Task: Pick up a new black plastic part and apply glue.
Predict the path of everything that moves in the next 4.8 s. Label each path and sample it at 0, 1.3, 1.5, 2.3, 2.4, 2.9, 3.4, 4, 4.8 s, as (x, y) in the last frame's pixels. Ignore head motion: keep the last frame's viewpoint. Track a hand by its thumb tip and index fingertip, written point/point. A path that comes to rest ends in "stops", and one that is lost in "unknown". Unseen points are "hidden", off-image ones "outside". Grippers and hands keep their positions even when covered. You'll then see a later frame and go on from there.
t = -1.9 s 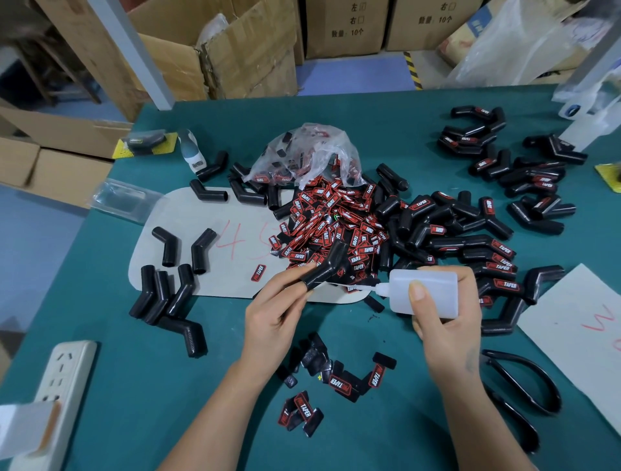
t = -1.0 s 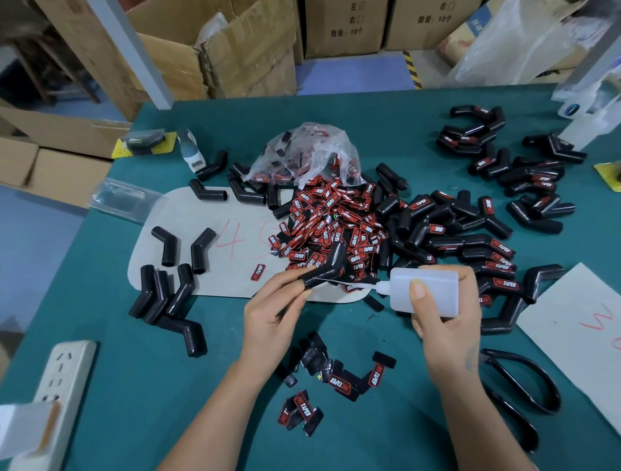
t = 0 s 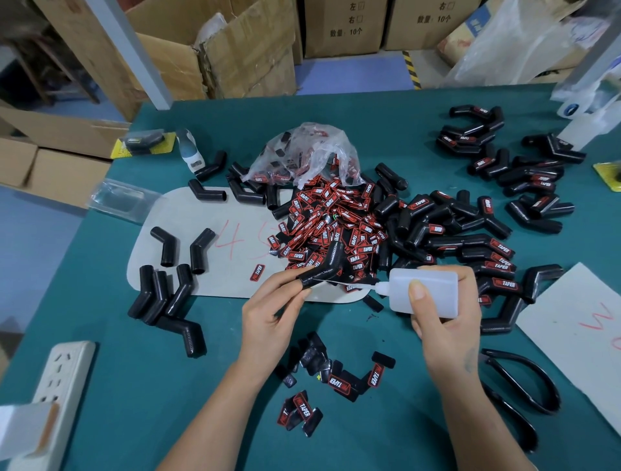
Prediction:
black angled plastic part: (327, 268) (324, 267) (322, 266) (302, 254) stops
white glue bottle with thin nozzle: (421, 292) (423, 292) (424, 291) (380, 312) (380, 312) (385, 310) (385, 311) (390, 308) (385, 311)
left hand: (303, 286)/(310, 281) (301, 286)/(307, 281) (298, 284)/(306, 283) (282, 276)/(291, 268) stops
right hand: (417, 284)/(424, 276) (420, 285)/(429, 278) (419, 288)/(431, 276) (393, 316)/(388, 295) (393, 314)/(385, 295) (400, 311)/(392, 290) (400, 312)/(391, 291) (404, 306)/(399, 289) (399, 308)/(394, 291)

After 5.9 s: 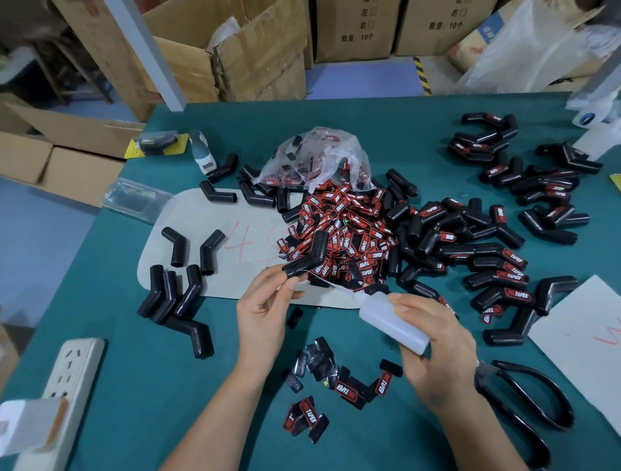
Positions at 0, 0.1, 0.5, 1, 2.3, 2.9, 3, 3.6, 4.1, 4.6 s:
black angled plastic part: (312, 259) (311, 259) (309, 258) (311, 258) (310, 257) (310, 257) (309, 256) (318, 265) (323, 275) (307, 258)
white glue bottle with thin nozzle: (392, 320) (392, 321) (394, 319) (395, 318) (398, 316) (398, 316) (403, 314) (404, 286) (397, 287) (421, 293)
left hand: (292, 278)/(304, 269) (292, 280)/(304, 269) (289, 278)/(302, 268) (291, 279)/(303, 270) (290, 277)/(300, 269) (290, 277)/(300, 268) (290, 276)/(299, 267) (288, 281)/(303, 269) (289, 282)/(304, 276) (286, 279)/(292, 264)
right hand: (406, 321)/(401, 302) (406, 321)/(401, 302) (408, 319)/(404, 299) (408, 318)/(406, 300) (413, 314)/(410, 296) (410, 315)/(410, 298) (410, 311)/(414, 296) (396, 289)/(411, 271) (389, 290)/(399, 269) (400, 293)/(415, 273)

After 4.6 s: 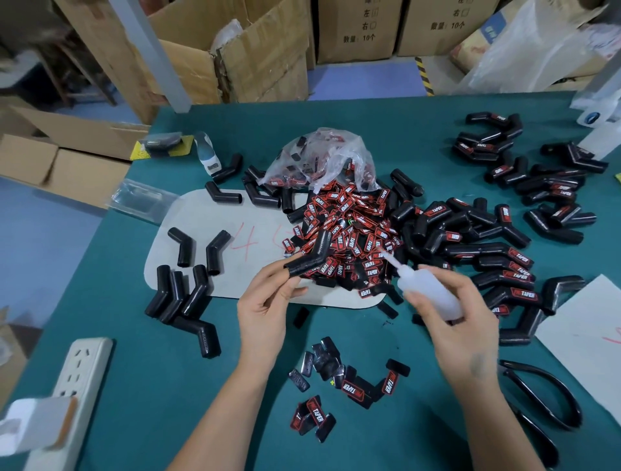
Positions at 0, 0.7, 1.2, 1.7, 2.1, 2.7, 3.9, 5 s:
white glue bottle with thin nozzle: (428, 292) (413, 306) (415, 307) (418, 305) (418, 301) (418, 301) (416, 303) (423, 301)
left hand: (292, 279)/(299, 264) (298, 281)/(301, 265) (300, 282)/(307, 269) (299, 284)/(309, 270) (297, 284)/(304, 269) (296, 283)/(303, 269) (296, 285)/(311, 275) (296, 282)/(305, 268)
right hand: (407, 293)/(422, 273) (411, 296)/(408, 286) (414, 296)/(408, 286) (423, 299)/(409, 287) (419, 306)/(405, 287) (419, 307)/(403, 290) (421, 307)/(405, 290) (426, 308)/(409, 286)

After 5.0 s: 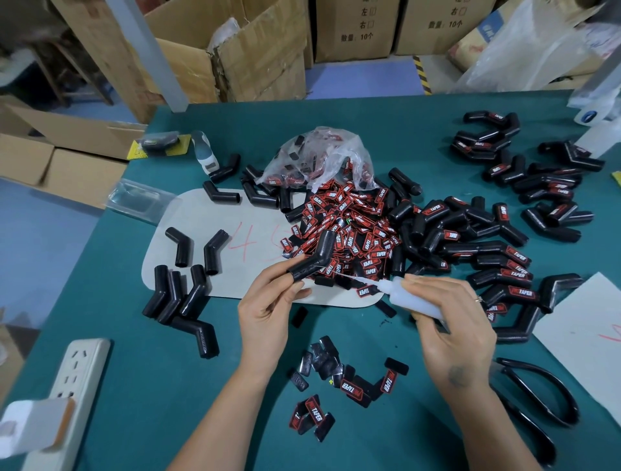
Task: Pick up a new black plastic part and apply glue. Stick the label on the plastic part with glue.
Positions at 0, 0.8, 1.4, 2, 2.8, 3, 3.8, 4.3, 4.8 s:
black angled plastic part: (319, 259) (318, 259) (320, 260) (307, 263) (288, 278) (287, 283) (298, 270) (298, 269) (303, 277)
white glue bottle with thin nozzle: (421, 300) (419, 301) (417, 301) (414, 290) stops
left hand: (294, 281)/(303, 267) (295, 281)/(303, 266) (295, 284)/(305, 269) (282, 271)/(293, 264) (268, 263)/(268, 241) (273, 267)/(280, 246) (289, 274)/(299, 257) (297, 277)/(292, 262) (300, 276)/(292, 251)
right hand: (425, 307)/(407, 285) (425, 306)/(406, 285) (422, 305)/(404, 286) (396, 293)/(414, 275) (396, 305)/(394, 293) (346, 292)/(346, 272) (343, 286)/(332, 277) (336, 292)/(338, 275) (342, 286)/(344, 283)

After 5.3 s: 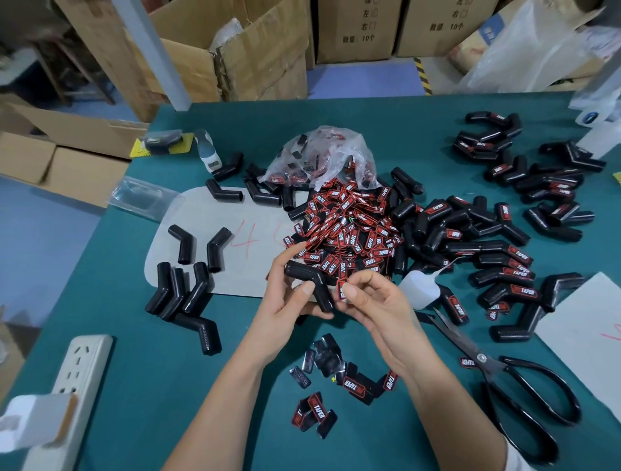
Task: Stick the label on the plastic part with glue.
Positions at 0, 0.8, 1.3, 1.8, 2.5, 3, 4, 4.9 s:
left hand: (310, 278)/(304, 244) (321, 289)/(308, 241) (320, 290)/(311, 242) (324, 290)/(310, 241) stops
right hand: (344, 292)/(345, 290) (334, 296)/(340, 295) stops

